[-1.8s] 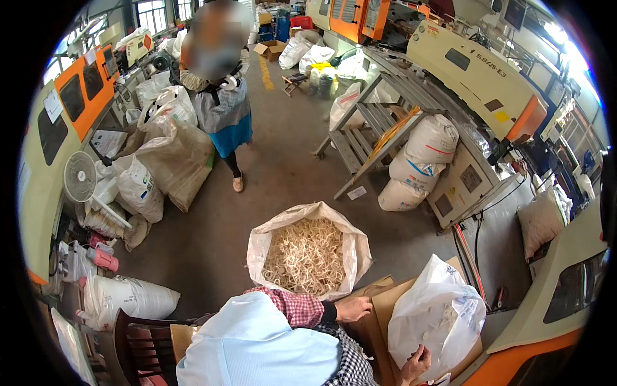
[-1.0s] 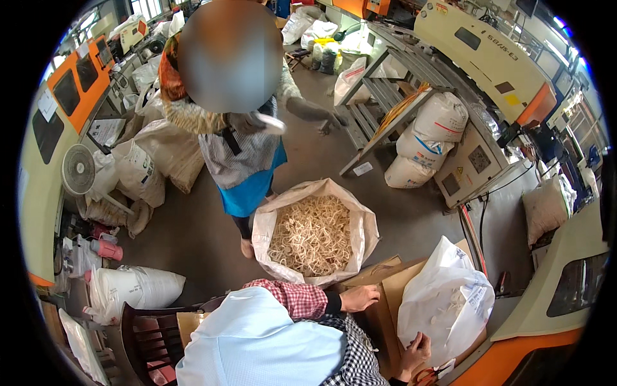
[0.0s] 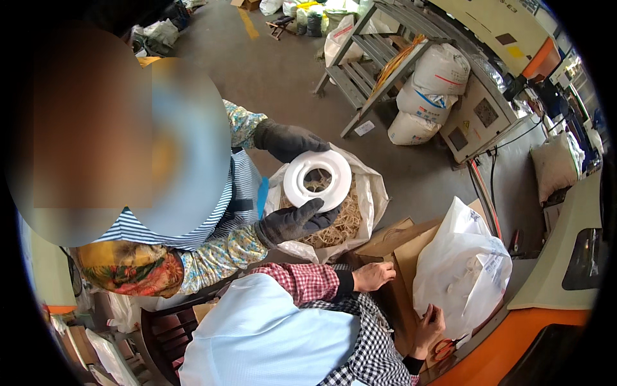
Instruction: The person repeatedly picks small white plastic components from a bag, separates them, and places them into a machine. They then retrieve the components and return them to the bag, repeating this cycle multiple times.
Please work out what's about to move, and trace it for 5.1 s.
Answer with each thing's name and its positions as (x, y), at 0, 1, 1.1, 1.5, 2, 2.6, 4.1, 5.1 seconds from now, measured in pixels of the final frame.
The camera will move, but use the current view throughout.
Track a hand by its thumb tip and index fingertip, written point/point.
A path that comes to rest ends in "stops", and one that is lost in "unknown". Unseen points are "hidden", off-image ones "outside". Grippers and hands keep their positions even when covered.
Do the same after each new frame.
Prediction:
left hand: (391, 280)/(390, 277) (385, 276)/(386, 273) (385, 277)/(387, 272) (386, 277)/(385, 274) (387, 277)/(384, 275) (407, 317)/(408, 313) (335, 317)/(334, 314) (334, 321)/(334, 319)
right hand: (433, 306)/(432, 309) (425, 297)/(425, 299) (424, 297)/(425, 300) (422, 298)/(422, 300) (420, 298)/(421, 300) (430, 326)/(433, 323) (346, 360)/(349, 362) (352, 362)/(355, 362)

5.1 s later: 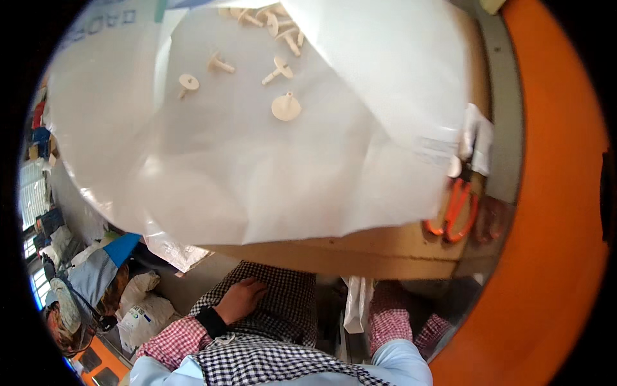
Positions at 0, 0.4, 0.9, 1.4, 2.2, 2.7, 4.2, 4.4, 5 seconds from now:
white plastic runner with discs: hidden (349, 294) (305, 326) (230, 375) outside (229, 383) (158, 329) (157, 328) (234, 334)
white folded tissue: (477, 137) (477, 137) (477, 137) (477, 137) (477, 137) (477, 137) outside outside (475, 104)
left hand: (263, 295)/(265, 289) (300, 332)/(302, 318) (188, 359)/(190, 334) (206, 378)/(230, 368) (213, 379)/(208, 370) (224, 376)/(234, 369) (241, 341)/(244, 346) (246, 340)/(245, 343) (212, 315)/(240, 296)
right hand: (394, 248)/(398, 244) (384, 309)/(379, 303) (344, 337)/(331, 325) (302, 370)/(353, 351) outside outside (258, 385)/outside (265, 367)/(263, 371) (480, 140)/(494, 123)

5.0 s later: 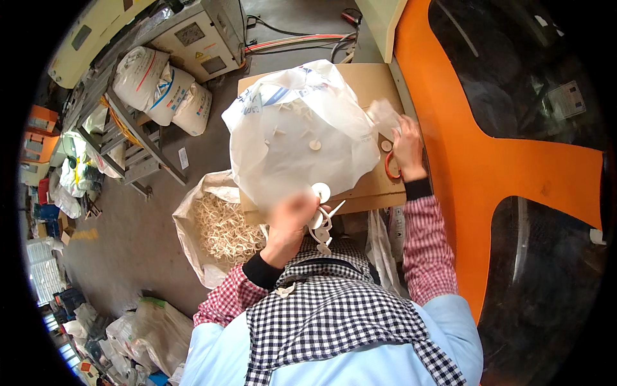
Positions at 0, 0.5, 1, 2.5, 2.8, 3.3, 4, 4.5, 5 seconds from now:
white plastic runner with discs: (321, 218) (331, 215) (306, 188) (296, 201) (304, 195) hidden hidden hidden hidden
white folded tissue: (384, 118) (368, 61) hidden hidden hidden hidden hidden hidden hidden
orange sliding machine door: (530, 227) (530, 227) (530, 227) (530, 227) (530, 227) (530, 227) (530, 227) (530, 227) (559, 260)
white plastic disc with stem: hidden (333, 252) (311, 222) (325, 217) (337, 206) (330, 205) hidden hidden hidden
left hand: (315, 198)/(322, 198) (325, 194)/(333, 192) (301, 187)/(302, 186) (297, 202)/(303, 197) (300, 208)/(300, 202) (307, 183)/(306, 180) (290, 210)/(302, 216) (320, 137)/(322, 141) (397, 236)/(394, 234)
right hand: (395, 130)/(399, 120) (341, 205)/(342, 206) (332, 185)/(331, 186) (326, 226)/(327, 205) (342, 203)/(344, 208) (331, 206)/(335, 206) (321, 230)/(321, 224) outside outside

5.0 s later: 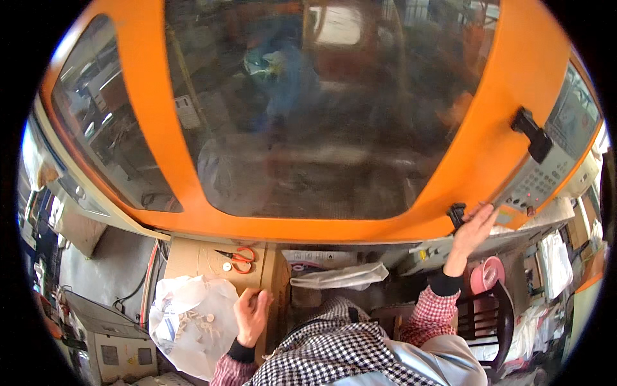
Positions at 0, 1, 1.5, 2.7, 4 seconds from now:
orange sliding machine door: (313, 121) (217, 141) (158, 157) (207, 89) (207, 89)
left hand: (264, 292)/(265, 293) (307, 240)/(281, 214) (252, 234)/(225, 221) (347, 195)/(359, 200) (363, 198)/(365, 201)
right hand: (489, 204)/(485, 198) (377, 221)/(379, 210) (376, 204)/(374, 202) (379, 201)/(375, 196) (368, 198)/(367, 189)

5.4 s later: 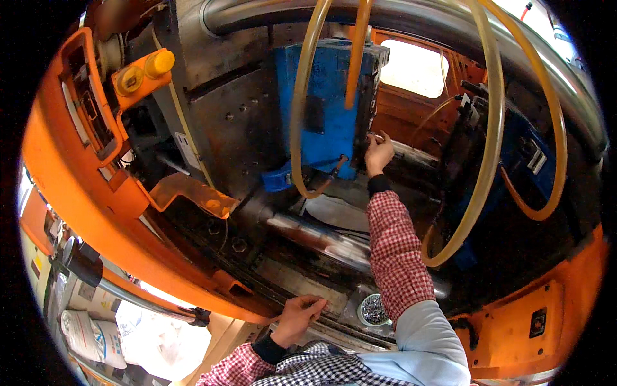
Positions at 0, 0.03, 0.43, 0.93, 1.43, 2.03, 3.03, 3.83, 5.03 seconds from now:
handful of small metal pins: (312, 306) (312, 306) (303, 304) (325, 268) (323, 299) (313, 302) (322, 271) (310, 294) (318, 287)
left hand: (324, 300)/(326, 304) (323, 300)/(325, 305) (316, 297)/(318, 301) (325, 266)/(330, 274) (324, 291)/(333, 287) (311, 294)/(320, 291) (316, 260)/(327, 270) (313, 284)/(323, 285) (318, 281)/(328, 279)
right hand: (372, 136)/(381, 133) (372, 136)/(381, 132) (365, 143)/(376, 130) (329, 273)/(328, 264) (379, 135)/(381, 135) (373, 122)/(376, 122) (330, 273)/(329, 266) (377, 105)/(389, 98) (323, 279)/(326, 268)

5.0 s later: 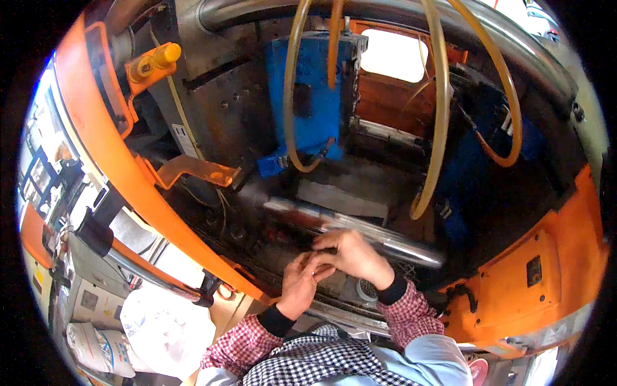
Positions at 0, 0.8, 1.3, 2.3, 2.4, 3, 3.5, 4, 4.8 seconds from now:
orange sliding machine door: (116, 198) (116, 198) (116, 198) (116, 198) (116, 198) (166, 144) (336, 211) (341, 242) (261, 216)
left hand: (316, 255)/(325, 252) (307, 257)/(319, 256) (314, 274)/(319, 272) (275, 336)/(251, 314) (196, 305)/(164, 293) (264, 325)/(270, 320) (428, 381)/(438, 360) outside/(473, 368) (205, 370)/(204, 367)
right hand: (320, 251)/(322, 240) (346, 166)/(345, 161) (367, 84)/(371, 83) (363, 87)/(375, 66) (367, 92)/(377, 70) (322, 339)/(323, 332) (315, 344)/(320, 341) (314, 330)/(312, 331) (193, 341)/(192, 337)

